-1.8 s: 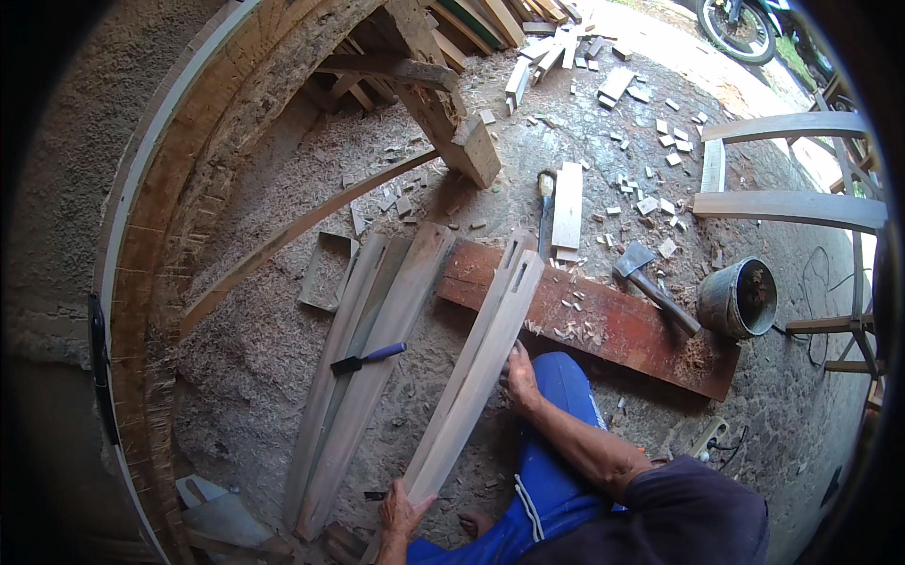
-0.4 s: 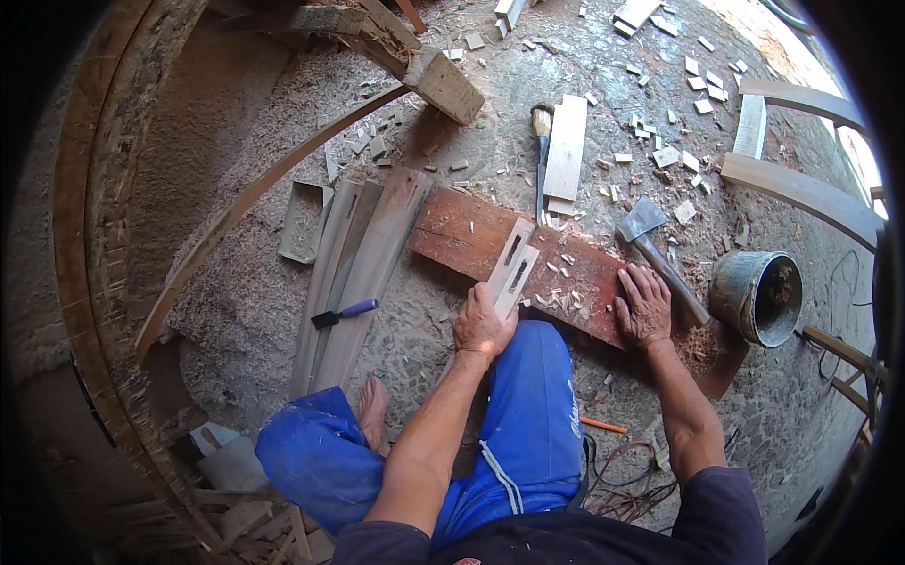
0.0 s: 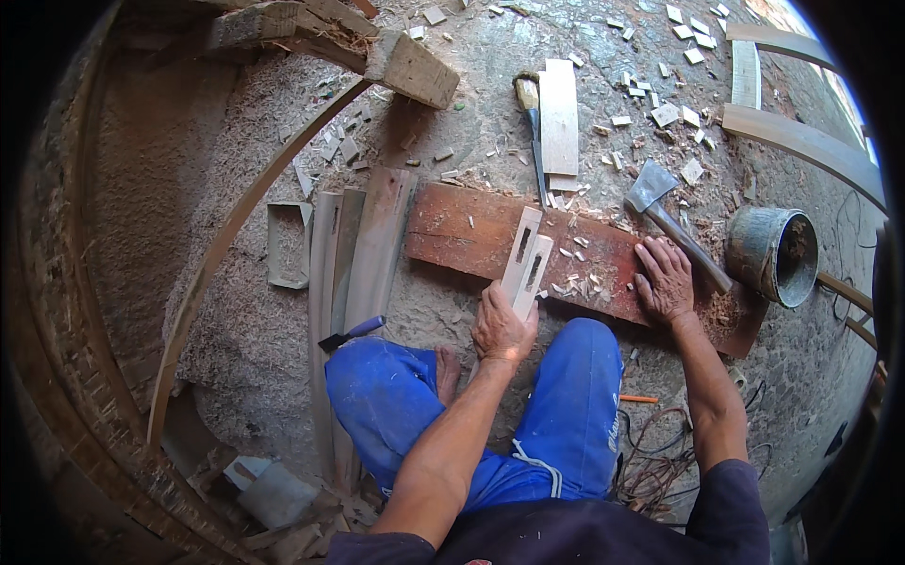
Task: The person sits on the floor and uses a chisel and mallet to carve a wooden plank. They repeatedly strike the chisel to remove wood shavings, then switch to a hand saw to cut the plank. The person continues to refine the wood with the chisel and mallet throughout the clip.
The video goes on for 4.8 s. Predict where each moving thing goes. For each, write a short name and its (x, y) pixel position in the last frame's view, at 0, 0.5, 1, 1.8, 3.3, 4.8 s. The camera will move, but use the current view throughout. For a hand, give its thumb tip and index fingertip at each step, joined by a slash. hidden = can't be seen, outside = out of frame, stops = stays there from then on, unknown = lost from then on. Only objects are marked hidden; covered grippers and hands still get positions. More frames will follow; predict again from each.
left hand: (533, 305)/(498, 283) (531, 311)/(496, 284) (538, 295)/(506, 275) (537, 304)/(506, 283) (541, 283)/(510, 259) (538, 288)/(507, 267)
right hand: (639, 276)/(639, 244) (635, 283)/(636, 251) (640, 254)/(637, 238) (587, 192)/(591, 182) (617, 223)/(617, 212) (580, 204)/(581, 198)

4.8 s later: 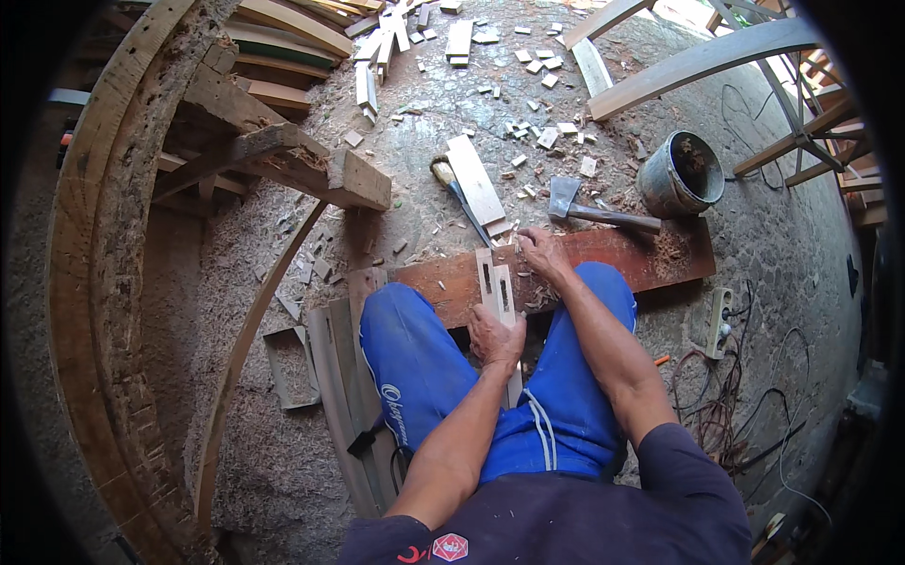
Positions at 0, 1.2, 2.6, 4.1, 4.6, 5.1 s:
pair of long mortised wooden rails: (502, 318) (506, 339) stops
wooden-handled hatchet: (597, 212) (588, 203) (590, 279) (590, 283) (595, 268) (577, 220)
blue-handled wide chisel: (366, 438) hidden (320, 323) (514, 241) (501, 241) (518, 247)
left hand: (519, 316)/(486, 313) (316, 269)/(323, 270) (350, 276)/(341, 269) (534, 212)/(516, 235) (529, 199)/(513, 221) (532, 219)/(519, 231)
right hand: (519, 235)/(518, 233) (585, 212)/(591, 224) (584, 263)/(575, 254) (583, 260)/(574, 256) (567, 273)/(574, 239) (568, 259)/(580, 208)

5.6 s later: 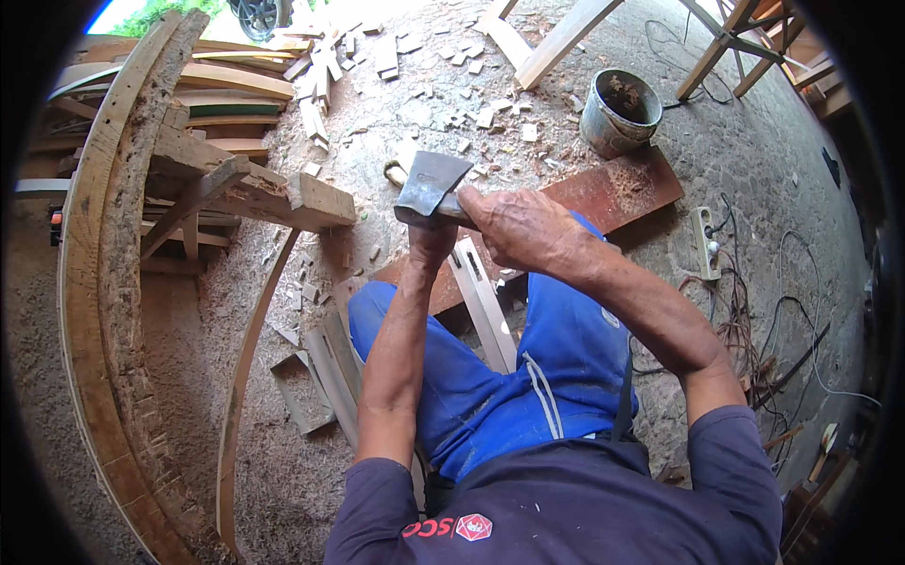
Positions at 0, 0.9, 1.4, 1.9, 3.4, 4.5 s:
wooden-handled hatchet: (460, 206) (435, 209) (487, 205) (511, 222) (467, 234) (588, 265)
blue-handled wide chisel: hidden hidden (426, 201) (440, 206) hidden (471, 209)
left hand: (460, 204)/(450, 187) (455, 214)/(452, 203) (456, 190)/(457, 197) (461, 194)/(452, 211) (466, 229)/(453, 209) (495, 193)/(483, 214)
right hand: (487, 225)/(479, 204) (476, 227)/(468, 202) (494, 236)/(500, 206) (516, 253)/(511, 219) (494, 253)/(487, 229) (568, 296)/(570, 265)

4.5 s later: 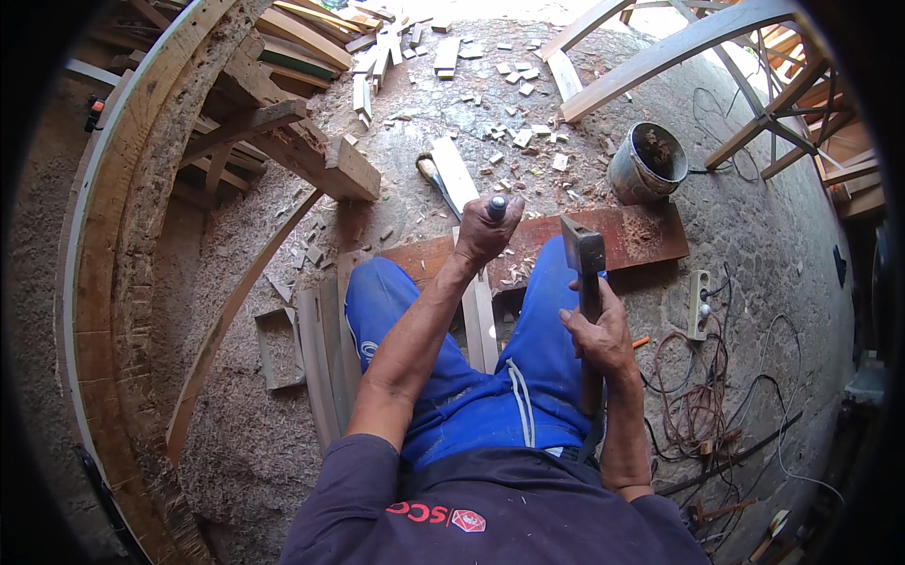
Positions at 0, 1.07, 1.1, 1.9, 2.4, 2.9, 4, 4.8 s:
wooden-handled hatchet: (588, 290) (511, 239) (519, 239) (562, 224) (549, 217) (504, 199) (538, 239) (513, 258)
blue-handled wide chisel: (495, 213) hidden hidden (490, 211) (486, 220) (472, 231) (480, 227) hidden
left hand: (521, 205)/(504, 221) (504, 236)/(503, 224) (510, 236)/(508, 221) (512, 209)/(501, 219) (507, 221)/(507, 215) (505, 239)/(500, 221) (502, 228)/(500, 233) (506, 252)/(507, 238)
right hand: (563, 313)/(572, 286) (537, 271)/(533, 248) (542, 271)/(537, 250) (553, 259)/(561, 228) (547, 253)/(552, 220) (527, 243)/(525, 219) (537, 273)/(539, 246) (527, 296)/(530, 270)

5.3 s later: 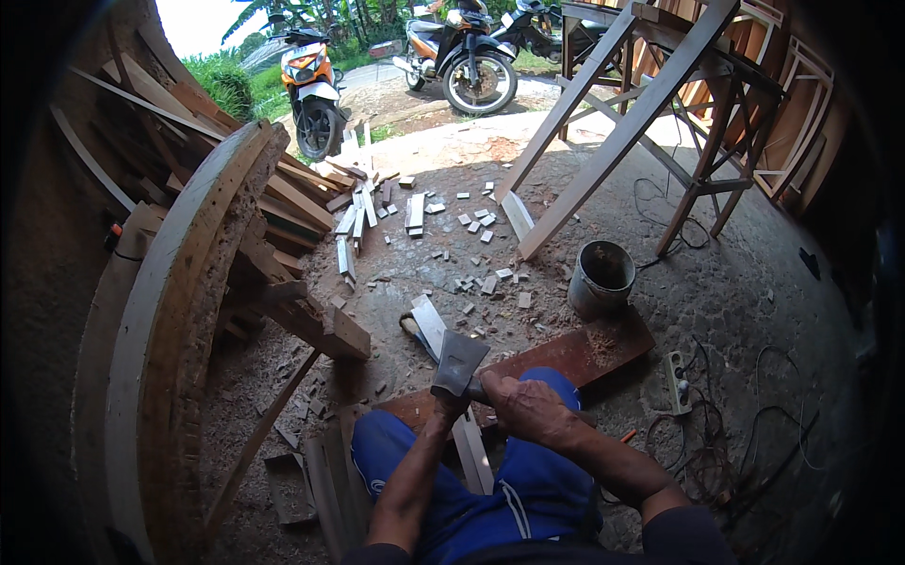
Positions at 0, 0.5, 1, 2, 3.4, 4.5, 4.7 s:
pair of long mortised wooden rails: (471, 445) (471, 445) (471, 445) (459, 421) (465, 440) (487, 429) (487, 429)
wooden-handled hatchet: (477, 384) (554, 362) (576, 364) (561, 361) stops
blue-handled wide chisel: hidden (399, 340) hidden hidden (339, 464) stops
pair of short pale tenoned boards: (430, 325) (430, 325) (430, 325) (431, 327) (357, 405) (414, 464) (417, 456)
left hand: (478, 384)/(476, 367) (415, 326)/(403, 332) (354, 449)/(342, 448) (482, 434)/(438, 408) (396, 413)/(347, 391) (443, 469)/(423, 468) (443, 465)/(430, 463)
right hand: (495, 406)/(499, 387) (550, 377)/(561, 359) (569, 382)/(582, 366) (456, 370)/(472, 363) (453, 423)/(446, 407) (410, 436)/(396, 413) (353, 480)/(337, 472)

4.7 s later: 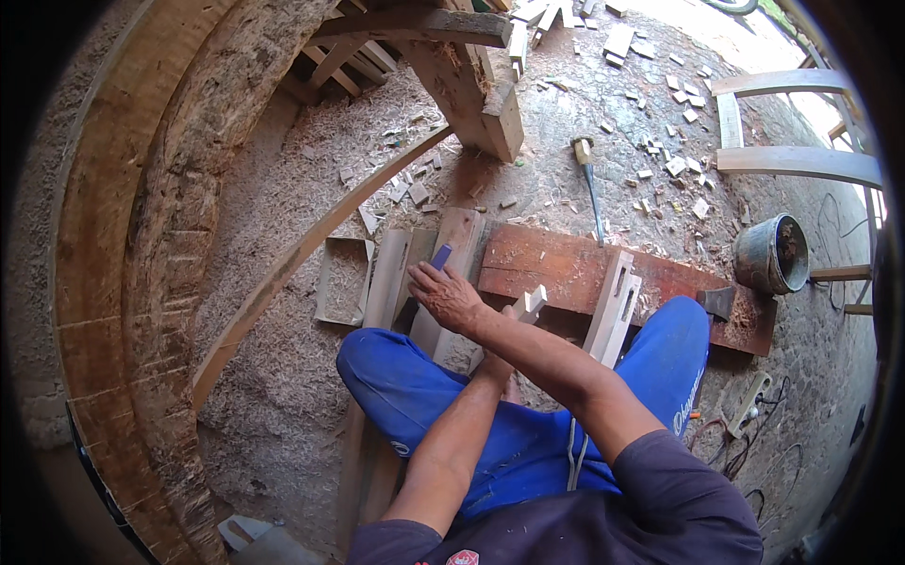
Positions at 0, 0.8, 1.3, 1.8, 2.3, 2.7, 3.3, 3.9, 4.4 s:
blue-handled wide chisel: (428, 277) (589, 313) (589, 353) (583, 348) (574, 348) (565, 351) (569, 340) (565, 328) (567, 327)
left hand: (528, 324)/(515, 314) (533, 343)/(514, 319) (532, 336)/(509, 314) (533, 333)/(505, 300) (537, 334)/(508, 303) stops
right hand: (428, 299)/(415, 282) (595, 349)/(602, 315) (595, 387)/(605, 356) (594, 370)/(594, 354) (586, 378)/(592, 352) (579, 384)/(583, 354) (588, 371)/(589, 348) (589, 359)/(585, 338) (592, 348)/(589, 341)

